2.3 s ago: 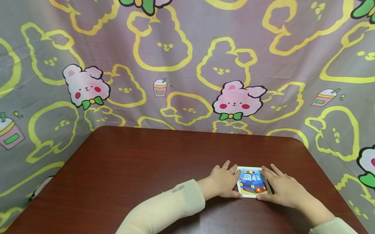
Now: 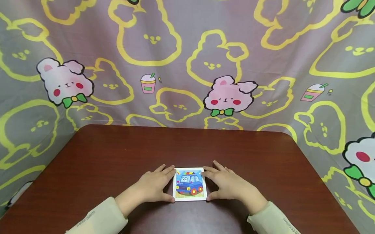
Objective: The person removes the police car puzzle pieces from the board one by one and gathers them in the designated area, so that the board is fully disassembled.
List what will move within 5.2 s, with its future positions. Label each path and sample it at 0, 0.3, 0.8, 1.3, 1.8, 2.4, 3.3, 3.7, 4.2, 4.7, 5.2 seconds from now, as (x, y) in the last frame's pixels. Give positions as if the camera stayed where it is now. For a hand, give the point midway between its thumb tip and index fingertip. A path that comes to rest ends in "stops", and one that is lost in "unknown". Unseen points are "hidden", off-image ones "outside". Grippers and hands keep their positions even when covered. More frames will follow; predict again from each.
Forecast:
blue and yellow corner puzzle piece: (181, 175) (181, 175) (181, 175) (181, 175) (180, 174) (180, 174) (178, 174) (179, 173) (187, 174) (197, 170) (208, 168)
right hand: (203, 187) (197, 177) (183, 176) (182, 176) (182, 177) (181, 176) (179, 171) (180, 171) (187, 171) (198, 167) (209, 164)

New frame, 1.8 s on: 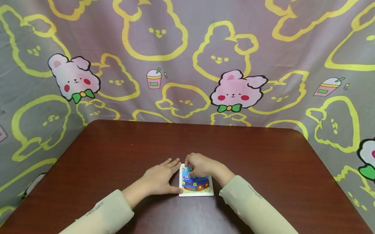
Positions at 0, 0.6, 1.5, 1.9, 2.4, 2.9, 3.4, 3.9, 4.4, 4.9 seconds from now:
blue and yellow corner puzzle piece: (186, 170) (186, 170) (184, 170) (185, 170) (193, 170) (203, 167) (215, 165) (223, 164) (225, 165) (226, 166)
right hand: (188, 173) (187, 172) (185, 168) (185, 168) (193, 168) (204, 164) (215, 161) (223, 160) (226, 162) (229, 160)

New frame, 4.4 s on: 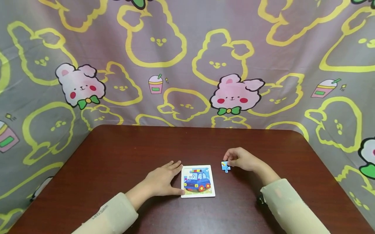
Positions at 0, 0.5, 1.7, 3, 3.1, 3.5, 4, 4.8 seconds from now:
right hand: (226, 163) (229, 161) (193, 174) (193, 175) (193, 175) (192, 173) (194, 172) (194, 169)

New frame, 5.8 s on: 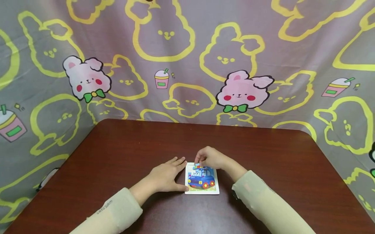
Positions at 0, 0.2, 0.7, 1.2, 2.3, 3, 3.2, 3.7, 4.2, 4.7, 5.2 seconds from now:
puzzle piece with siren lights: (199, 166) (199, 166) (203, 164) (214, 162) (244, 164) (243, 165) stops
right hand: (198, 165) (197, 165) (202, 161) (213, 159) (243, 160) (241, 162) (241, 161) (224, 159) (206, 168) (206, 175) (206, 175)

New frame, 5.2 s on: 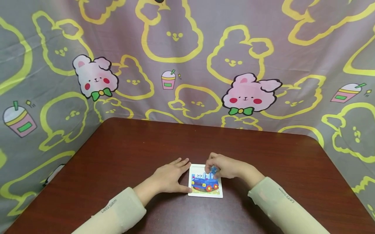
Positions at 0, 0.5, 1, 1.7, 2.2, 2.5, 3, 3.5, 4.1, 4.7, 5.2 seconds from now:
blue and white corner puzzle piece: (214, 170) (214, 170) (213, 169) (210, 169) (214, 168) (219, 166) (231, 166) (245, 165) (263, 164) (266, 169) (264, 170)
right hand: (210, 177) (210, 177) (210, 173) (207, 171) (211, 167) (216, 165) (227, 164) (242, 163) (260, 161) (262, 165) (260, 168)

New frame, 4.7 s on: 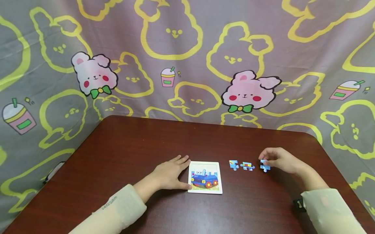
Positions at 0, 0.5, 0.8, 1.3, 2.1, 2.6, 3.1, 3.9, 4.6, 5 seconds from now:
right hand: (261, 162) (259, 165) (258, 165) (254, 162) (210, 166) (199, 174) (199, 176) (198, 176) (198, 173) (202, 171)

